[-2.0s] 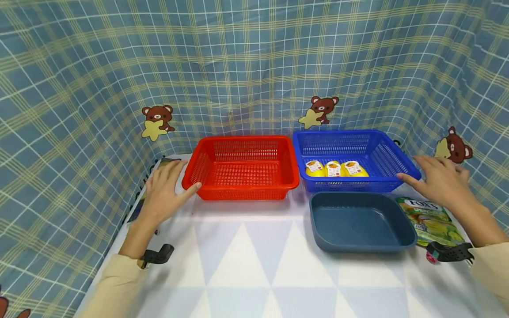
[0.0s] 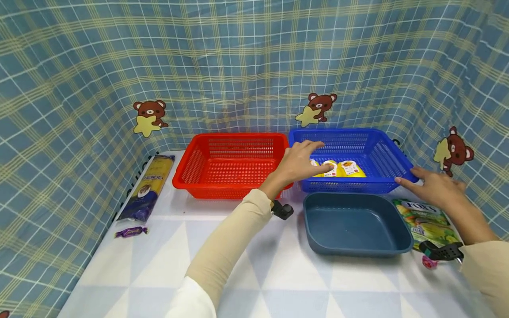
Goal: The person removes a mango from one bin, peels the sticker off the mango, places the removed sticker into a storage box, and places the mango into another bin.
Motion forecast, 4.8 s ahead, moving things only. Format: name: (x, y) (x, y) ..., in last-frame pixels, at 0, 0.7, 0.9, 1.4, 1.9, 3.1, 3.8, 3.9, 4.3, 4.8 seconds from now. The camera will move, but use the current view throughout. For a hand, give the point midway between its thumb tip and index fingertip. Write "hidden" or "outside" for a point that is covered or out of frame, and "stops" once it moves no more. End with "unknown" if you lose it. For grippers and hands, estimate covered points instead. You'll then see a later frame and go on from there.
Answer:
yellow mango: (351, 170) (351, 170) (351, 170) (351, 170) (352, 171) (340, 152) (322, 175) (316, 179) (298, 190) (283, 201)
white fruit label sticker: (349, 168) (349, 168) (349, 168) (349, 168) (352, 168) (337, 145) (320, 168) (314, 172) (295, 184) (281, 195)
left hand: (326, 155) (342, 160) (342, 160) (351, 163) (350, 169) (343, 149) (326, 172) (320, 176) (302, 187) (287, 200)

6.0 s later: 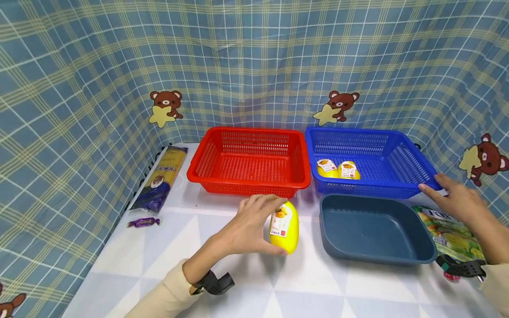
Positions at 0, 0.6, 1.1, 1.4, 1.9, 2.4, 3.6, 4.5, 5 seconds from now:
yellow mango: (284, 228) (278, 240) (279, 241) (279, 242) (279, 243) (280, 244) (280, 244) (281, 240) (281, 239)
white fruit label sticker: (281, 222) (276, 233) (277, 235) (277, 234) (278, 235) (279, 236) (279, 235) stops
left hand: (284, 226) (280, 238) stops
right hand: (430, 179) (431, 180) (431, 181) (432, 182) (389, 189) (334, 206) (287, 224) stops

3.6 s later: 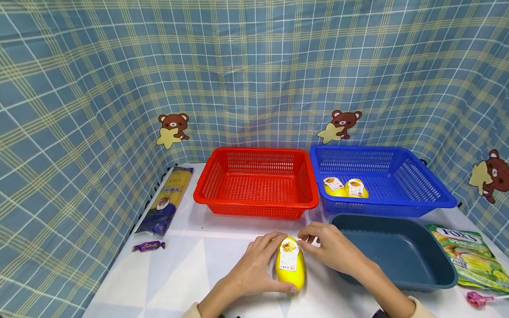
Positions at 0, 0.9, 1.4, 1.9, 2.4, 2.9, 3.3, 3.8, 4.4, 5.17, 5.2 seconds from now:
white fruit label sticker: (289, 254) (289, 252) (289, 251) (289, 250) (288, 249) (304, 237) (339, 230) (360, 234) (361, 251) stops
right hand: (297, 243) (295, 243) (294, 243) (295, 243) (295, 242) (310, 232) (346, 225) (364, 227) (363, 231) (347, 235) (346, 235)

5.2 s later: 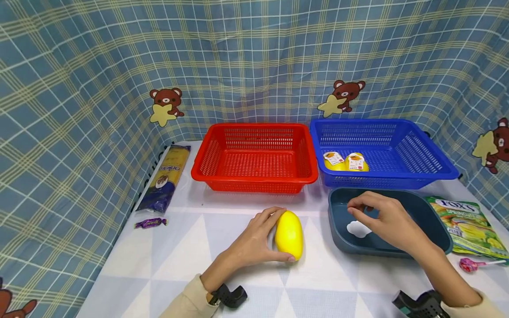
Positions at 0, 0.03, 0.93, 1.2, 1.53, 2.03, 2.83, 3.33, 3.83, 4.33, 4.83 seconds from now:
left hand: (287, 235) (287, 235) (288, 234) (288, 235) (287, 234) (282, 233) (277, 222) (255, 197) (231, 182) (203, 169) (195, 170)
right hand: (346, 213) (345, 213) (304, 231) (298, 234) (293, 236) (286, 236) stops

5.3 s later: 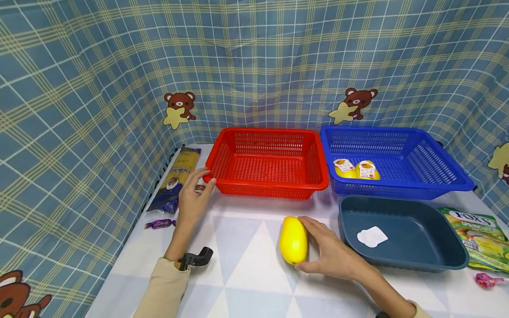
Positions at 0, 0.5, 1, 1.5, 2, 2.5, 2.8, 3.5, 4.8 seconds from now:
yellow mango: (293, 240) (292, 230) (293, 203) (283, 172) (268, 151) (255, 140) (251, 137) (242, 147) (237, 158)
right hand: (295, 242) (294, 232) (295, 207) (285, 174) (269, 151) (256, 140) (250, 138) (240, 149) (240, 157)

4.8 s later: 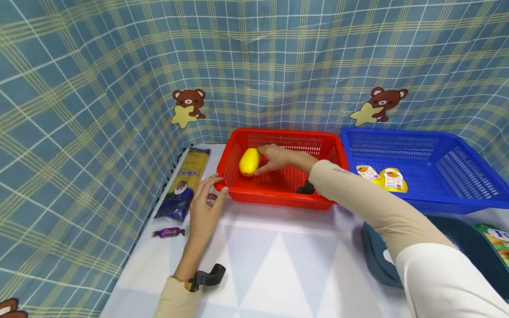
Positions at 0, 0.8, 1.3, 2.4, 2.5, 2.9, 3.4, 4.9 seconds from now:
right hand: (253, 160) (276, 154) (302, 168) (361, 187) (369, 187) (398, 190) (434, 191) (508, 192)

